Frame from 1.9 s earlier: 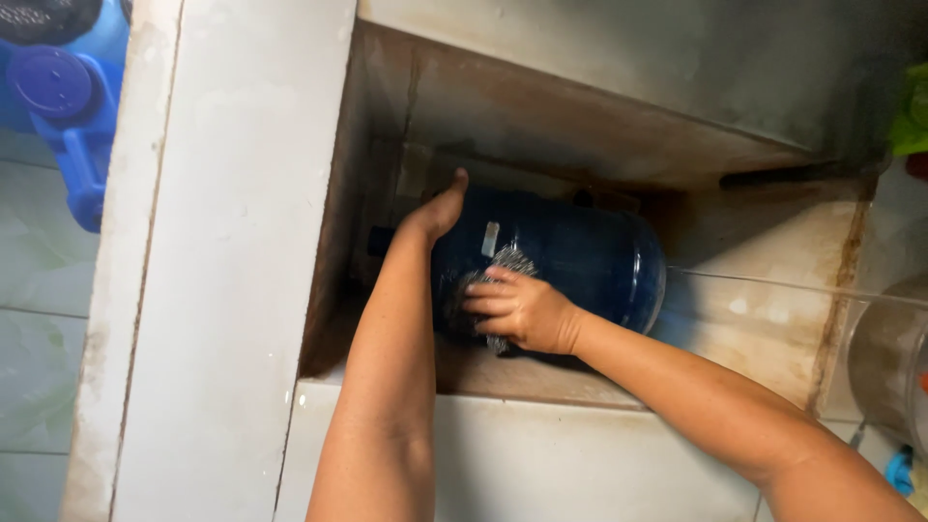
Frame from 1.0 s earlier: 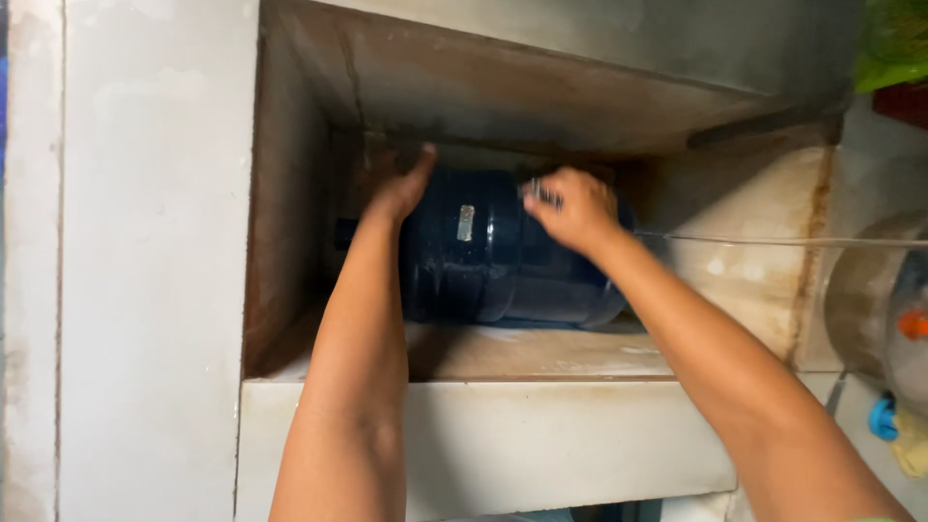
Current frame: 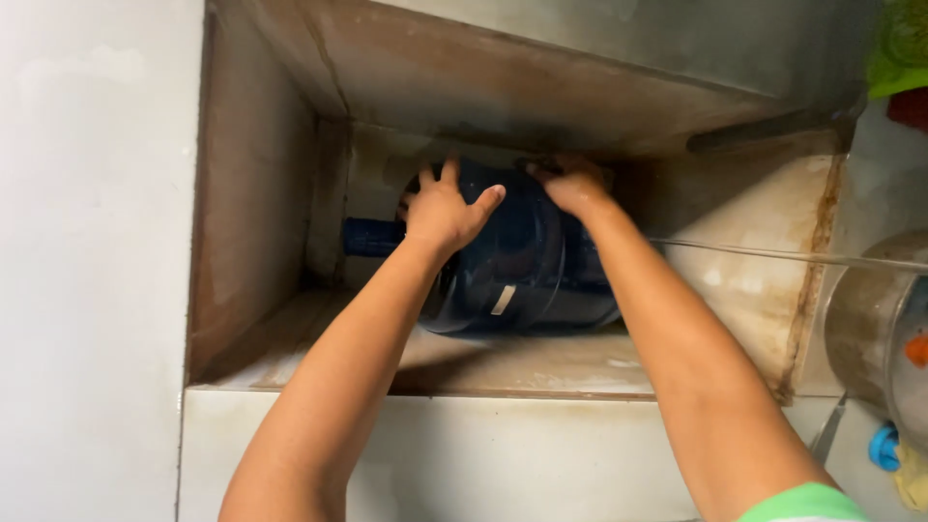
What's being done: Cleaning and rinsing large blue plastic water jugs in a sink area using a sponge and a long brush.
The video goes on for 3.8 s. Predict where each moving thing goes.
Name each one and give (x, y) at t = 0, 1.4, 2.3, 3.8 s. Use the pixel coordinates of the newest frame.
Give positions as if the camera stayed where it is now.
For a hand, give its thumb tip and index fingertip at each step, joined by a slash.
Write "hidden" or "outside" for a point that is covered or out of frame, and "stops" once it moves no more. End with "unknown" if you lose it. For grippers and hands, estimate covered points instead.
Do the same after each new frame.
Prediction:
large blue plastic water jug: (500, 249) (472, 275) (475, 281) (458, 307)
steel wool scouring sponge: (539, 167) (575, 259) (547, 257) (833, 351)
left hand: (501, 193)/(451, 150) (484, 233)/(440, 193) (482, 233)/(450, 200) (499, 281)/(485, 214)
right hand: (532, 170)/(543, 162) (549, 291)/(563, 250) (545, 284)/(552, 273) (814, 362)/(818, 348)

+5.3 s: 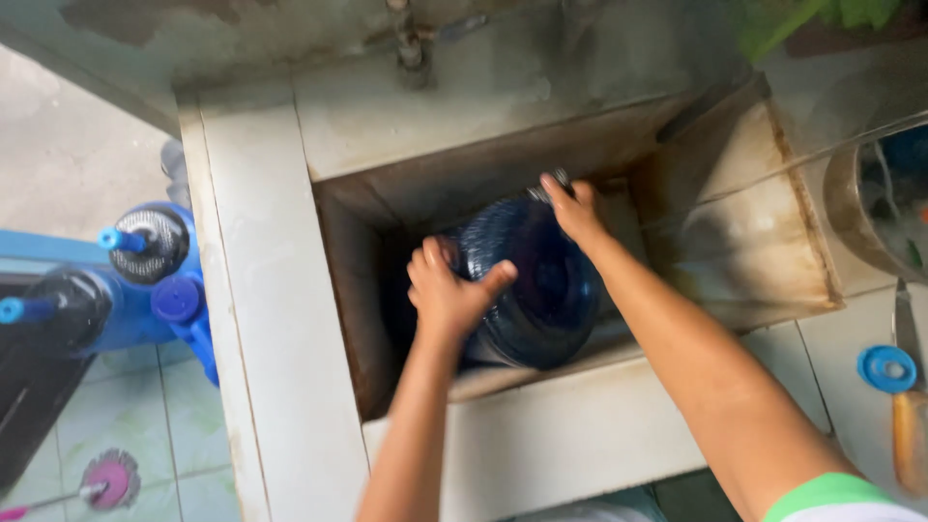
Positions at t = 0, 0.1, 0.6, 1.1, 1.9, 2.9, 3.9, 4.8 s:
steel wool scouring sponge: (555, 184) (499, 202) (450, 269) (546, 195) (462, 238) (529, 189) (521, 213) (436, 290)
left hand: (516, 273)/(451, 250) (497, 286)/(453, 222) (536, 303)/(476, 264) (536, 307)/(456, 266) (527, 307)/(447, 269) (510, 305)/(433, 264) (489, 302)/(429, 252) (487, 310)/(448, 276)
right hand: (546, 184)/(550, 199) (497, 200)/(500, 205) (444, 262)/(462, 242) (522, 199)/(530, 205) (451, 249)/(473, 232) (520, 187)/(531, 189) (505, 215)/(505, 204) (434, 280)/(435, 277)

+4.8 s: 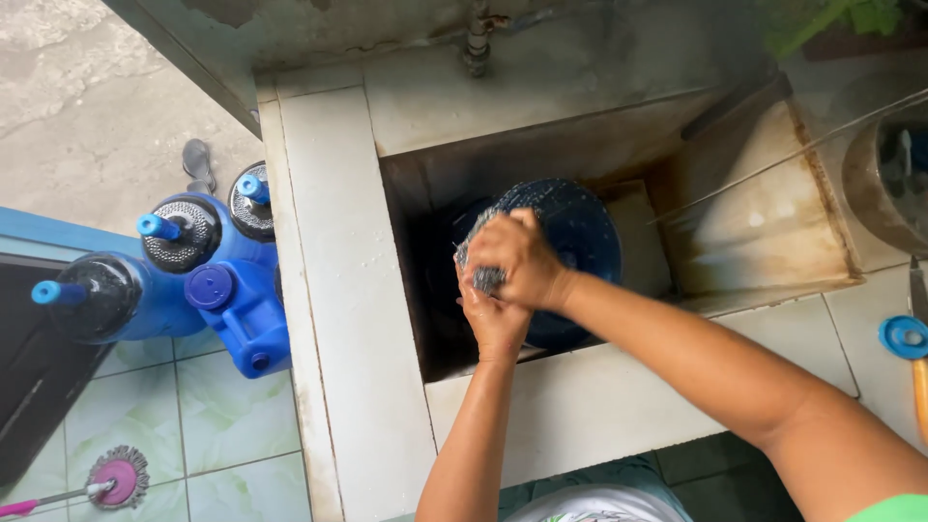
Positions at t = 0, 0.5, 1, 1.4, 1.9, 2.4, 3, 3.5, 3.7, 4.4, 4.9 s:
large blue plastic water jug: (534, 261) (525, 245) (535, 249) (536, 248) (539, 263) (545, 263) (535, 263) (595, 253) (656, 229) (710, 218) (705, 214)
steel wool scouring sponge: (481, 257) (555, 235) (562, 263) (534, 218) (553, 172) (572, 218) (522, 228) (672, 232) (793, 202) (864, 197) (864, 197)
left hand: (526, 280)/(487, 251) (534, 252)/(480, 215) (528, 249)/(480, 215) (535, 256)/(478, 218) (550, 274)/(496, 235) (466, 240)/(421, 232) (456, 260)/(439, 265) (531, 267)/(511, 237) (657, 216)/(644, 192) (742, 200)/(722, 167) (767, 178)/(740, 147)
right hand: (480, 247)/(481, 245) (560, 280)/(546, 248) (582, 284)/(558, 255) (544, 238)/(533, 213) (536, 182)/(539, 180) (552, 236)/(549, 218) (514, 233)/(515, 221) (665, 204)/(667, 205) (808, 159)/(800, 161) outside outside

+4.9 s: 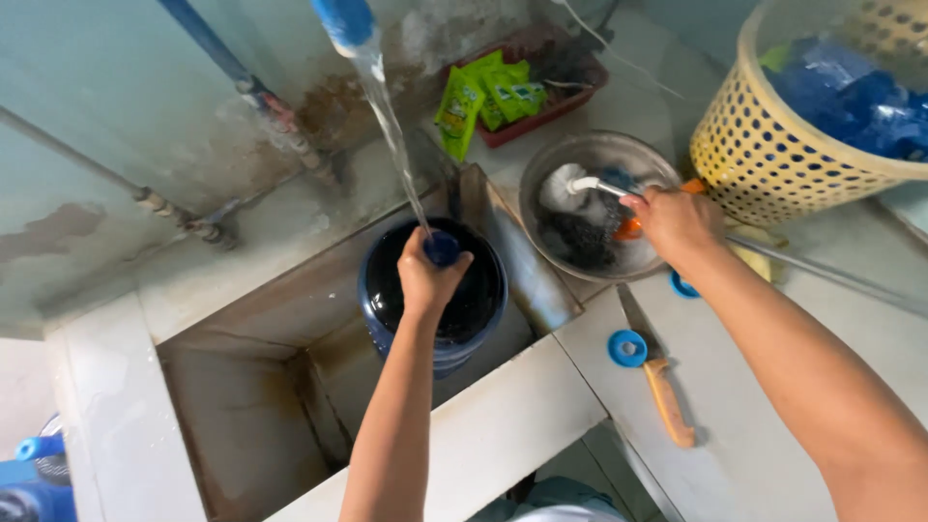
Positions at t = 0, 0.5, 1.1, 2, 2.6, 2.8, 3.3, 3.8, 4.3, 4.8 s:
large blue plastic water jug: (432, 297) (423, 320) (418, 325) (395, 336) (302, 395) (275, 392) (258, 354) (224, 380) (164, 384) (148, 410)
long metal bottle brush with white head and red grip: (761, 249) (730, 265) (546, 281) (529, 298) (339, 401) (380, 384) (465, 432) (447, 477) (400, 477) (381, 486)
left hand: (466, 255)/(437, 239) (467, 282)/(442, 257) (508, 277)/(494, 264) (460, 303)/(446, 285) (416, 367)/(414, 327) (434, 341)/(429, 295) (477, 362)/(472, 327) (445, 415)/(445, 389) (385, 445)/(388, 431) (371, 468)/(378, 435)
right hand: (626, 204)/(652, 213) (627, 208)/(647, 220) (567, 277)/(596, 293) (474, 293)/(495, 296) (461, 316)/(415, 298) (499, 318)/(464, 285) (505, 351)/(502, 345) (483, 414)/(483, 406) (427, 434)/(440, 427) (416, 430)/(427, 413)

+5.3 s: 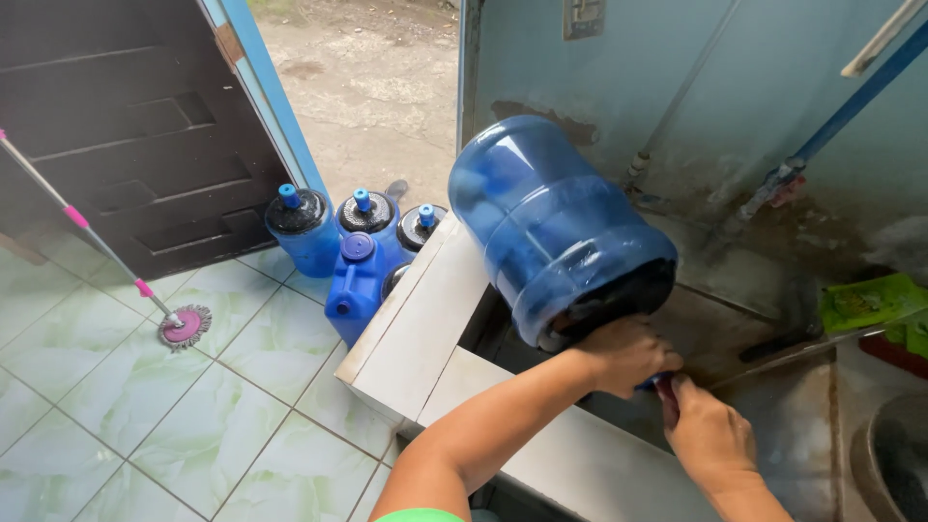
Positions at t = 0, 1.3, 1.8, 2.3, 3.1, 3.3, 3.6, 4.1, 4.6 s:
large blue plastic water jug: (560, 235) (555, 237) (552, 234) (540, 240) (545, 231) (541, 233) stops
long metal bottle brush with white head and red grip: (666, 394) (652, 404) (634, 405) (641, 399) (630, 395) (646, 385) (613, 393) (628, 390) (641, 387)
left hand: (634, 379)/(661, 368) (618, 392)/(650, 379) (629, 386)/(651, 377) (611, 390)/(638, 383) (624, 385)/(644, 369) (626, 379)/(649, 362) (604, 374)/(630, 362) (596, 379)/(624, 372) (599, 378)/(631, 369)
right hand: (654, 393)/(668, 393) (643, 431)/(657, 432) (624, 431)/(631, 445) (629, 423)/(639, 426) (627, 397)/(639, 400) (631, 393)/(639, 389) (603, 401)/(611, 404) (618, 393)/(630, 390) (637, 406)/(654, 404)

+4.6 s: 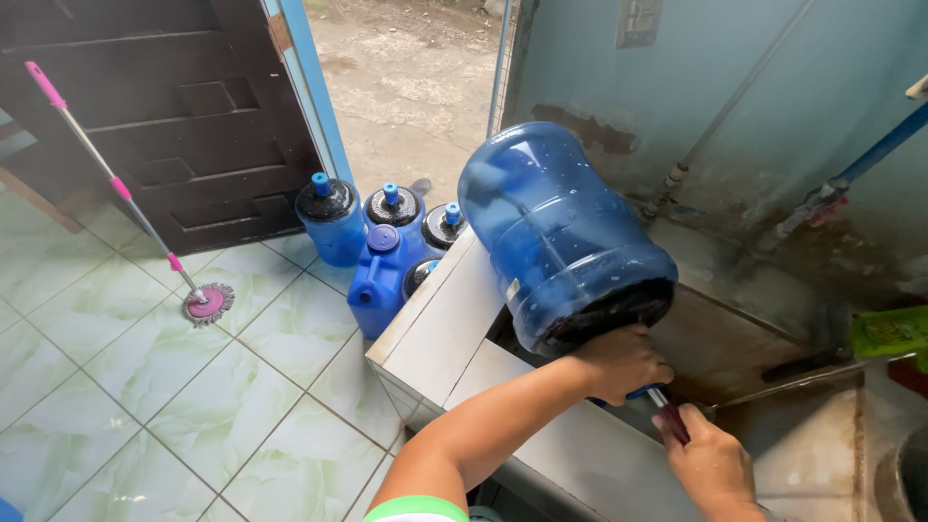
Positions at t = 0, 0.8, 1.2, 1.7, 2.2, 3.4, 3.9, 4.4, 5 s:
large blue plastic water jug: (566, 239) (548, 242) (530, 239) (523, 242) (547, 246) (549, 259) (545, 254) (533, 231) (540, 253)
long metal bottle brush with white head and red grip: (658, 400) (624, 410) (643, 387) (624, 398) (567, 315) (638, 436) (635, 424) (628, 418) (618, 410)
left hand: (619, 387)/(651, 380) (618, 384)/(646, 377) (602, 377)/(630, 364) (601, 389)/(624, 372) (638, 386)/(651, 383) (638, 401)/(644, 399) (635, 395)/(646, 390) (610, 370)/(628, 356) (620, 393)/(631, 379)
right hand: (653, 418)/(671, 419) (624, 441)/(639, 460) (685, 452)/(695, 446) (649, 462)/(665, 466) (628, 434)/(641, 439) (656, 488)/(670, 496) (649, 468)/(665, 474) unknown

